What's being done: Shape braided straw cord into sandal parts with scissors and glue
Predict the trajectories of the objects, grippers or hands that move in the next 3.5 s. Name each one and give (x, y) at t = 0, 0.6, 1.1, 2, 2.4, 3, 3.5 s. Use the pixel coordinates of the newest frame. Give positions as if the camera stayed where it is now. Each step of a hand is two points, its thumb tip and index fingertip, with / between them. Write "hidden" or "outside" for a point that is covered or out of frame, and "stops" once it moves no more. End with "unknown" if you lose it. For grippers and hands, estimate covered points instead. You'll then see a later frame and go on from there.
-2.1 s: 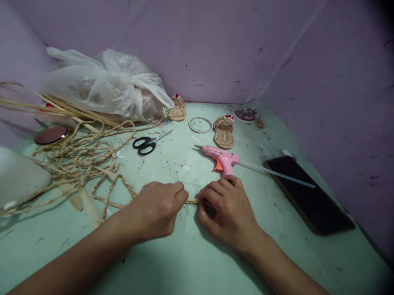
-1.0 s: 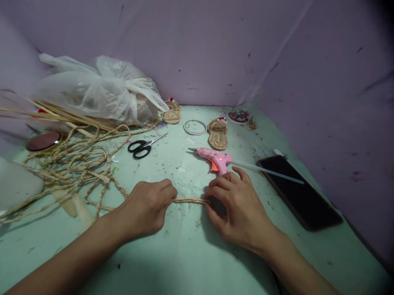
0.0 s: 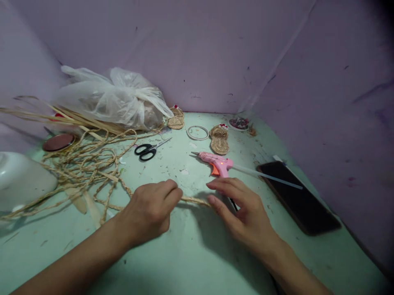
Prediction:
pink hot glue gun: (219, 163) (219, 163) (219, 163) (219, 163) (235, 158) (229, 184) (225, 203)
braided straw cord: (191, 199) (195, 205) (189, 211) (186, 196) (177, 190) (174, 191) (172, 191)
left hand: (166, 202)/(179, 199) (183, 204)/(182, 208) (191, 208)/(186, 217) (176, 191)/(170, 199) (167, 187)/(163, 194) (170, 187)/(166, 196) (170, 188)/(166, 197)
right hand: (210, 199)/(205, 189) (193, 209)/(192, 217) (188, 215)/(188, 226) (220, 176)/(228, 185) (221, 182)/(221, 173) unknown

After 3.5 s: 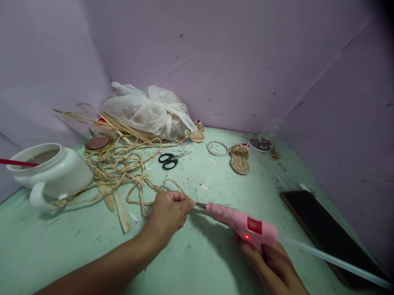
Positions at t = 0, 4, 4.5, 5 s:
pink hot glue gun: (247, 227) (250, 222) (252, 220) (255, 218)
right hand: (242, 247)/(235, 237) (248, 239)/(239, 229) (248, 237)/(238, 231) (252, 233)/(249, 246)

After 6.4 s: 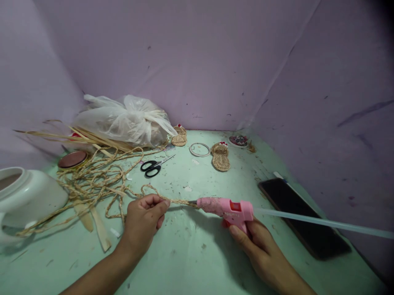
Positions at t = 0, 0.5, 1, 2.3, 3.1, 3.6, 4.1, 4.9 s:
pink hot glue gun: (230, 211) (232, 210) (232, 207) (235, 212) (233, 213) (239, 212) stops
right hand: (230, 225)/(227, 234) (231, 225)/(234, 237) (232, 222)/(224, 223) (234, 227)/(226, 226) (233, 231)/(229, 225) (236, 229)/(226, 220) (237, 228)/(233, 236) (239, 226)/(242, 241)

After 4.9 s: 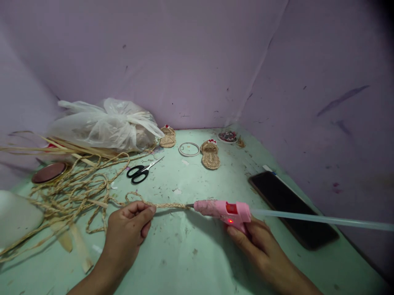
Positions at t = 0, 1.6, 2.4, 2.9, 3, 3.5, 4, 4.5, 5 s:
pink hot glue gun: (227, 212) (228, 211) (210, 221) (211, 222) (214, 219) (207, 158) (200, 168) stops
braided straw cord: (167, 206) (169, 206) (159, 210) (161, 210) (163, 209) (167, 211) (163, 203) (181, 219) (184, 216)
left hand: (157, 205)/(152, 215) (159, 207)/(156, 216) (158, 211)/(158, 221) (158, 210)/(156, 221) (158, 209)/(155, 221) (157, 209)/(154, 219) (149, 206)/(143, 218) (167, 218)/(163, 234) (174, 224)/(169, 244)
right hand: (229, 227)/(233, 242) (226, 229)/(229, 242) (206, 244)/(201, 234) (209, 244)/(203, 237) (210, 239)/(209, 239) (204, 163)/(208, 171) (193, 220)/(197, 202) (175, 227)/(179, 227) (178, 223)/(183, 228)

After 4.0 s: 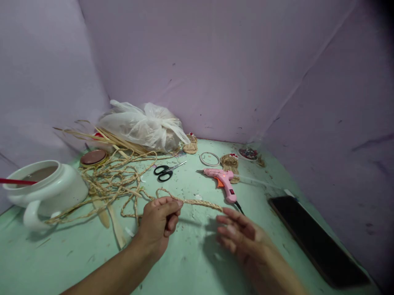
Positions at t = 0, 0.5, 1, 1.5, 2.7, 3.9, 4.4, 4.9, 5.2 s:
braided straw cord: (196, 202) (210, 220) (212, 219) (225, 215) (213, 233) (217, 248) (220, 273) (215, 239) (222, 214)
left hand: (185, 202)/(177, 212) (197, 217)/(193, 231) (204, 224)/(198, 240) (207, 236)/(205, 249) (198, 240)/(206, 247) (202, 219)/(206, 202) (202, 262)/(222, 259) (205, 239)/(216, 237) (200, 218)/(206, 202)
right hand: (225, 224)/(223, 209) (207, 226)/(207, 228) (209, 223)/(210, 230) (218, 218)/(224, 228) (205, 253)/(212, 256) (226, 279)/(228, 275) (227, 280)/(233, 285) (215, 251)/(216, 235) (233, 220)/(233, 213)

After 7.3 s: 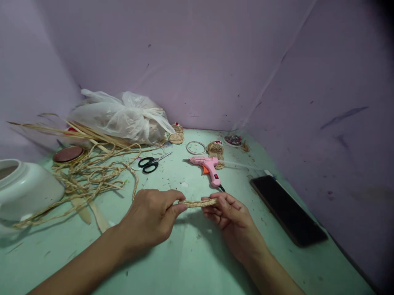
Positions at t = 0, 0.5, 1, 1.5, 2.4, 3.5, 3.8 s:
braided straw cord: (195, 203) (193, 213) (187, 220) stops
left hand: (182, 205)/(184, 202) (179, 208)/(179, 213) (181, 219)/(184, 211) (178, 231)/(175, 237) (173, 216)/(171, 214) (173, 220)/(174, 223) (173, 221)/(175, 222)
right hand: (220, 197)/(212, 197) (223, 192)/(221, 192) (195, 224)/(190, 221) stops

